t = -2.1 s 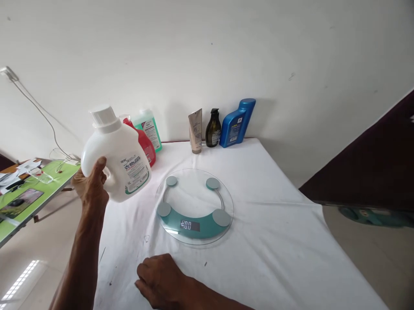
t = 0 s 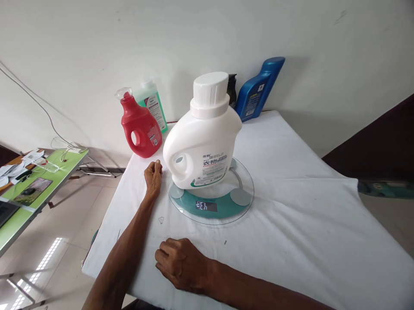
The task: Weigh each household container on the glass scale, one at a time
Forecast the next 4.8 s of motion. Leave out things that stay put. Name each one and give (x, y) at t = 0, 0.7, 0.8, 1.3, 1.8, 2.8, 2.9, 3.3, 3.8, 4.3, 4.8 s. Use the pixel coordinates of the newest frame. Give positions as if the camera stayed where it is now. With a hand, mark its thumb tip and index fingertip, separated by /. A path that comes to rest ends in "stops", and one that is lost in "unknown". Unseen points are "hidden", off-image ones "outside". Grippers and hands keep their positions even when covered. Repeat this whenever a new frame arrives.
left hand: (159, 160)/(160, 172) (161, 161)/(161, 172) (162, 161)/(161, 172) (163, 162)/(158, 176) (165, 165)/(156, 177) (166, 166)/(159, 177) (166, 166)/(159, 177) (167, 166)/(159, 177) (167, 167)/(160, 177) (167, 167)/(161, 178) (146, 157)/(157, 156)
right hand: (160, 263)/(165, 267) (155, 278)/(150, 254) (155, 278)/(150, 254) (156, 269)/(154, 259) (168, 264)/(167, 265) (184, 262)/(180, 269) (182, 260)/(180, 269) (179, 260)/(179, 268) (178, 260)/(179, 268) stops

